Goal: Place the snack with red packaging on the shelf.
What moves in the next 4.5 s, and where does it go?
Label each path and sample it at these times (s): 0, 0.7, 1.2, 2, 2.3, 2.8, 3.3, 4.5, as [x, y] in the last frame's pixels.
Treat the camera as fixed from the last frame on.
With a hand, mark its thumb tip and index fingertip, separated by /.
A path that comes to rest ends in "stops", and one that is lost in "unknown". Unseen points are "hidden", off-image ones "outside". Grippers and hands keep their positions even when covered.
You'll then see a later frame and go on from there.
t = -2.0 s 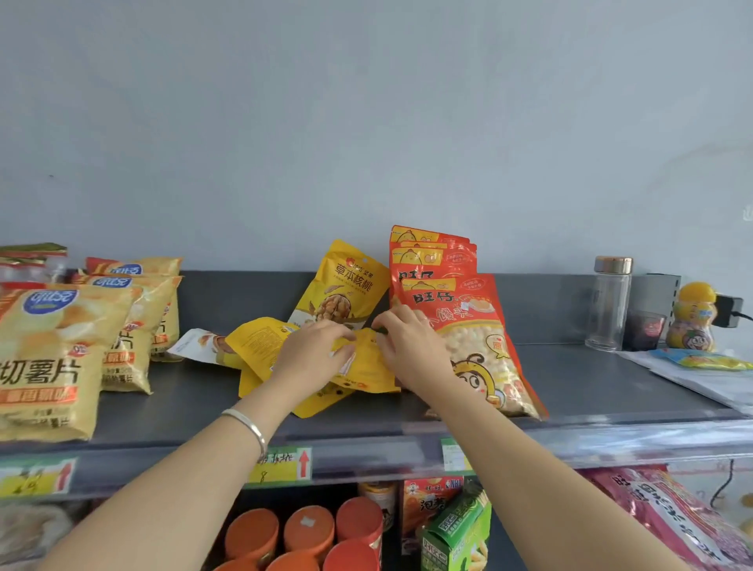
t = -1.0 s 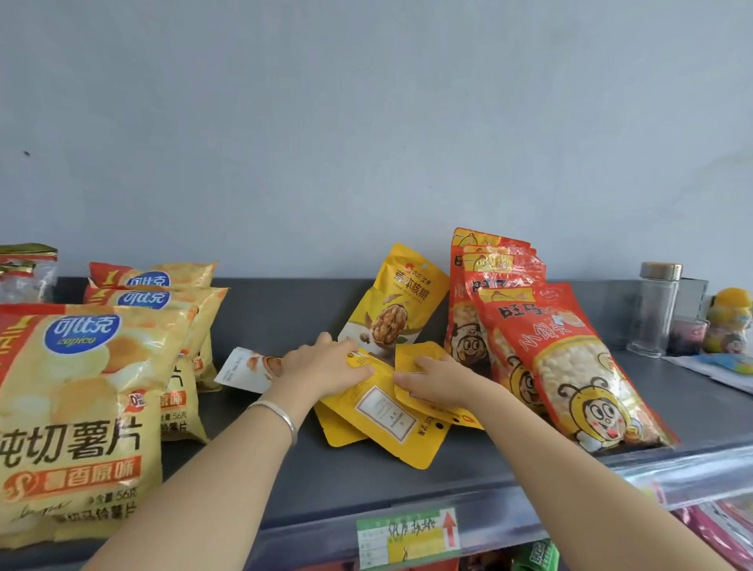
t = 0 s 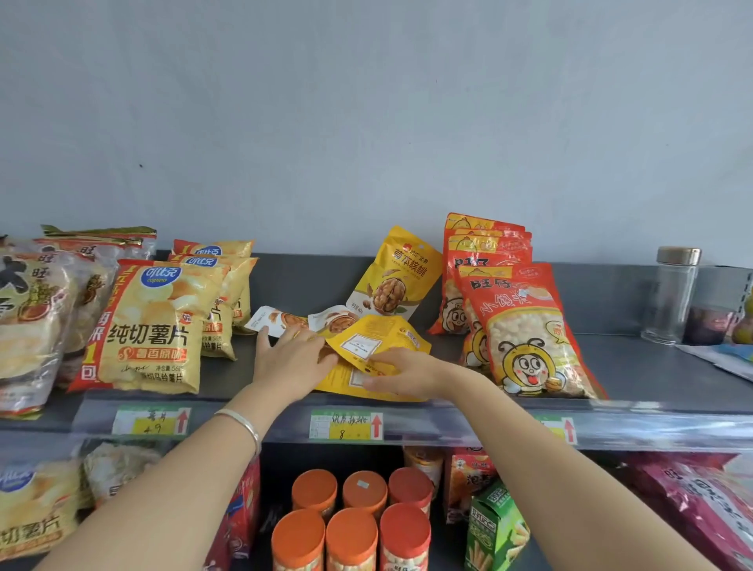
yellow paper-shell walnut pouch: [379, 344] [381, 307] [395, 287] [401, 293] [400, 292] [400, 293] [410, 275] [298, 311]
yellow paper-shell walnut pouch: [351, 378] [352, 373] [352, 373] [332, 355] [329, 354] [314, 345] [311, 289] [241, 283]
left hand: [332, 348]/[325, 340] [348, 279]/[354, 280] [353, 307]/[352, 273] [342, 378]/[352, 345] [347, 384]/[349, 346] [314, 348]/[327, 339] [290, 275]/[298, 270] [254, 291]/[234, 273]
right hand: [363, 379]/[370, 353] [414, 327]/[402, 301] [423, 284]/[422, 301] [411, 301]/[411, 300] [411, 300]/[409, 301] [413, 306]/[409, 321] [436, 289]/[425, 295] [322, 340]/[324, 318]

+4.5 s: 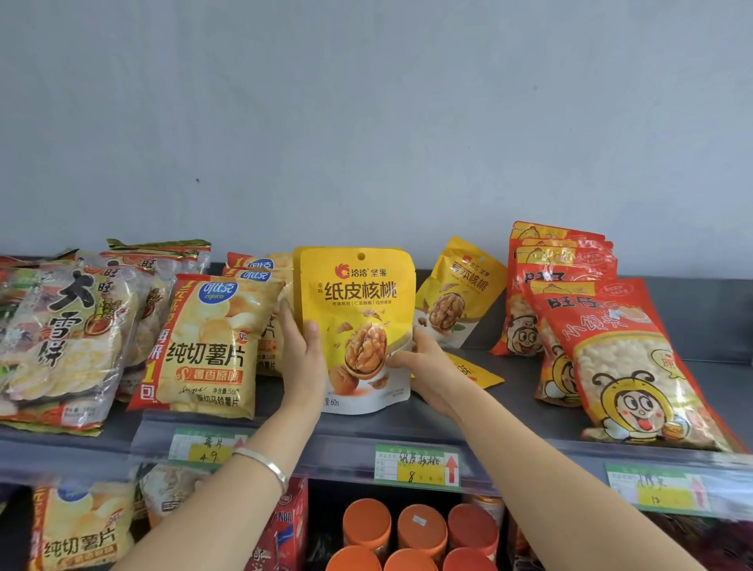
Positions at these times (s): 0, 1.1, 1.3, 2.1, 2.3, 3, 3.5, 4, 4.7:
yellow paper-shell walnut pouch: [468, 371] [450, 365] [451, 365] [486, 322] [489, 325] [498, 324] [507, 323] stops
yellow paper-shell walnut pouch: [334, 339] [334, 339] [334, 339] [334, 339] [334, 339] [334, 339] [334, 339] [334, 339] [377, 337]
left hand: [313, 310]/[291, 290] [450, 383]/[467, 366] [425, 395]/[452, 391] [451, 291]/[452, 296] [448, 268]/[449, 282] [470, 345]/[469, 317] [401, 335]/[415, 324] [355, 324]/[283, 294] [323, 325]/[321, 318]
right hand: [382, 363]/[382, 338] [480, 365]/[474, 352] [484, 374]/[472, 357] [498, 337]/[543, 303] [500, 333]/[551, 317] [519, 346]/[533, 336] [464, 342]/[471, 312] [425, 330]/[418, 316] [410, 349]/[403, 353]

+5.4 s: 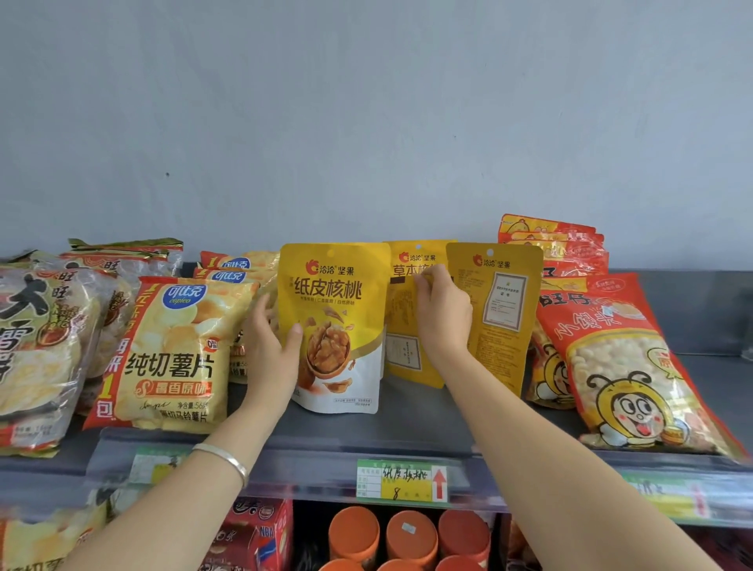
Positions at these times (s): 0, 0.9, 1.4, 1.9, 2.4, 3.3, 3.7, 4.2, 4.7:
yellow paper-shell walnut pouch: [335, 327] [336, 329] [336, 329] [336, 329] [336, 329] [324, 331] [333, 326] [337, 311] [344, 307]
yellow paper-shell walnut pouch: [412, 336] [499, 321] [478, 358] [448, 342] [503, 337] stops
left hand: [296, 325]/[272, 293] [476, 252]/[478, 250] [503, 318]/[466, 270] [407, 309]/[423, 324] [491, 367]/[448, 302] [333, 336]/[287, 283] [335, 330]/[289, 305] [335, 321]/[302, 301] [341, 318]/[305, 297]
right hand: [421, 271]/[423, 275] [505, 258]/[514, 262] [492, 275]/[498, 275] [489, 301]/[494, 299] [553, 333]/[548, 323] [363, 339]/[389, 311] [333, 353]/[374, 301] [346, 338]/[366, 301] [349, 330]/[373, 296]

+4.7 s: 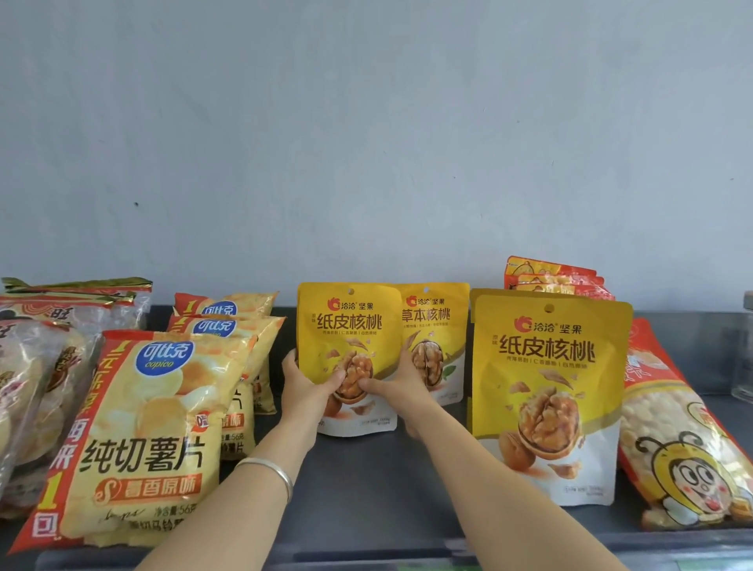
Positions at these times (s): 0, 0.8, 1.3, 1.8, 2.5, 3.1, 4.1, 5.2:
yellow paper-shell walnut pouch: [349, 358] [366, 356] [366, 355] [366, 355] hidden hidden hidden hidden
yellow paper-shell walnut pouch: hidden hidden hidden hidden [488, 350] [485, 364] [388, 393] [431, 389]
yellow paper-shell walnut pouch: [548, 398] [548, 398] [548, 398] [538, 393] [374, 368] [368, 364] hidden [394, 350]
left hand: [345, 371]/[301, 345] [344, 368]/[303, 331] [372, 362]/[369, 339] [500, 407]/[475, 379] [327, 399]/[340, 398] [330, 390]/[310, 374] [326, 417]/[281, 375] [428, 426]/[440, 405]
right hand: [355, 384]/[379, 344] [380, 366]/[428, 332] [401, 376]/[414, 335] [571, 403]/[599, 357] [463, 383]/[490, 338] [508, 381]/[493, 390] [408, 414]/[400, 385] [458, 363]/[480, 334]

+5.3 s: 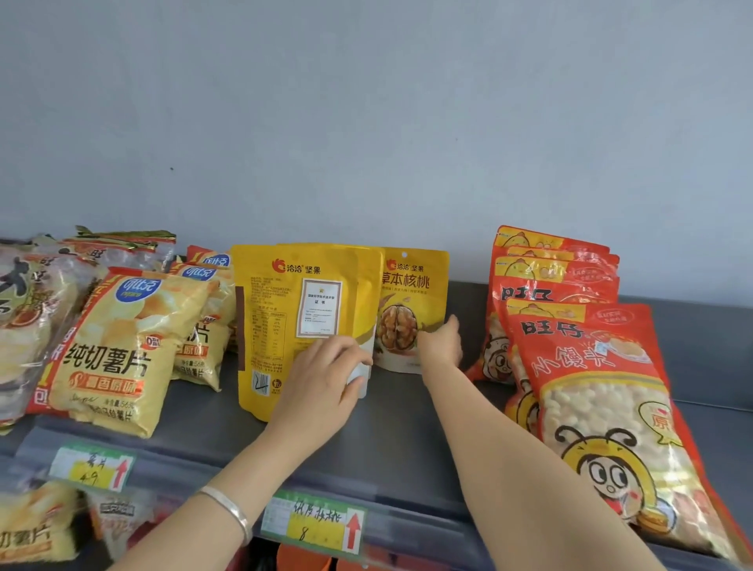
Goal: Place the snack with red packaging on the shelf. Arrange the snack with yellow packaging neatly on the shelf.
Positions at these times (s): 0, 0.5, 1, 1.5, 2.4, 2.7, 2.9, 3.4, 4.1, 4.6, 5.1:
yellow paper-shell walnut pouch: [296, 332] [291, 332] [271, 341] [246, 339] [290, 329] [371, 336] stops
yellow herbal walnut pouch: [409, 311] [420, 303] [401, 328] [417, 351] [359, 348] [306, 351] [303, 348] [291, 347] stops
red snack bag with bee cartoon: [605, 424] [605, 424] [605, 424] [605, 424] [605, 424] [605, 424] [605, 424] [605, 424] [596, 410] [576, 386] [578, 384]
left hand: [356, 381]/[366, 362] [344, 384]/[355, 357] [270, 384]/[262, 382] [212, 363]/[225, 373] [278, 350]/[270, 332] [239, 338]/[254, 324] [235, 341]/[254, 330] [280, 405]/[278, 369] [511, 432]/[501, 377] [604, 454]/[540, 350] [601, 481]/[519, 350]
right hand: [421, 332]/[451, 316] [442, 318]/[428, 322] [437, 353]/[411, 365] [445, 375]/[429, 380] [418, 374]/[405, 391] [356, 399]/[333, 370] [343, 403]/[332, 381] [356, 400]/[359, 370] [608, 404]/[649, 370] [563, 376]/[632, 354] [558, 393]/[638, 362]

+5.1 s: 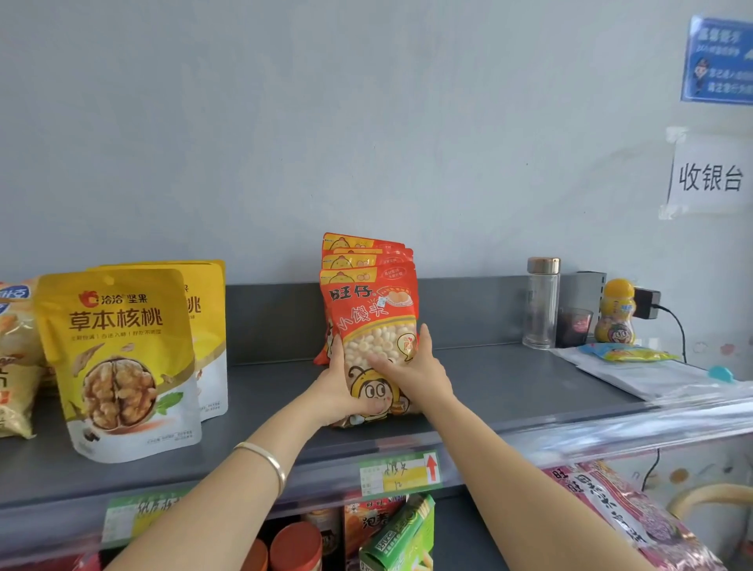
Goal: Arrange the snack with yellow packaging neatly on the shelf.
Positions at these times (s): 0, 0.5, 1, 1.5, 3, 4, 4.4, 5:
yellow paper-shell walnut pouch: hidden hidden hidden hidden hidden [179, 270] [179, 270] [198, 268]
yellow paper-shell walnut pouch: hidden hidden hidden hidden hidden [186, 263] [213, 263] [181, 260]
red snack bag with bee cartoon: [375, 344] [368, 334] [370, 341] [374, 352] [405, 339] stops
left hand: [392, 406]/[343, 329] [383, 395]/[332, 318] [383, 392]/[330, 327] [360, 373]/[335, 334] [21, 239]/[46, 234] [160, 263]/[159, 263] [183, 253]/[185, 258] [161, 264]/[155, 269]
right hand: [362, 353]/[418, 322] [352, 349]/[397, 312] [387, 336]/[410, 330] [405, 338]/[412, 323] [203, 237]/[202, 238] [214, 263]/[213, 267] [246, 260]/[247, 262] [198, 254]/[201, 263]

